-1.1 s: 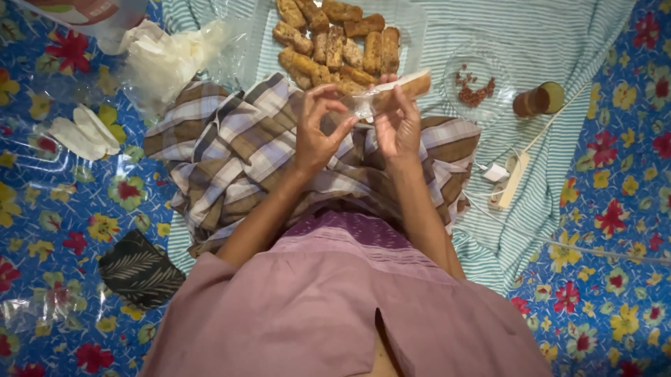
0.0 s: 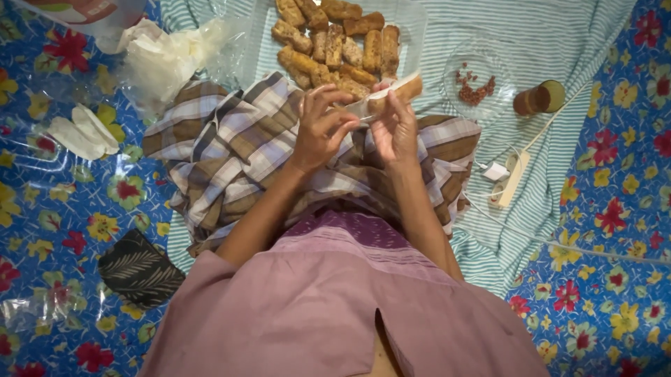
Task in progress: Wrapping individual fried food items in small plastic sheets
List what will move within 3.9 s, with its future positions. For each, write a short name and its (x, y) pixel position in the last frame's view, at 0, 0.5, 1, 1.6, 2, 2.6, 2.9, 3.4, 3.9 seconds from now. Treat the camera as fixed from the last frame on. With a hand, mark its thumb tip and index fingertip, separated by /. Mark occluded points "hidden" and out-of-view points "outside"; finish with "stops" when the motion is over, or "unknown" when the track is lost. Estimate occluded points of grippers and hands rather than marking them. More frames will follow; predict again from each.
fried roll in clear plastic wrapper: (394, 94) (388, 97) (380, 103) (371, 108) (364, 109) (355, 108) (353, 109) (355, 113) (359, 118)
left hand: (359, 119)/(355, 118) (355, 120)/(350, 110) (350, 119)/(349, 116) (348, 123)/(352, 113) (346, 127)/(349, 115) (353, 136)/(343, 105) (353, 134)/(345, 109) (350, 132)/(341, 105) (358, 142)/(352, 120)
right hand: (392, 92)/(391, 83) (400, 88)/(384, 86) (392, 93)/(376, 94) (373, 100)/(362, 103) (363, 105)/(349, 106) (351, 113)/(350, 100) (353, 120)/(356, 102) (349, 126)/(354, 117) (355, 128)/(365, 113)

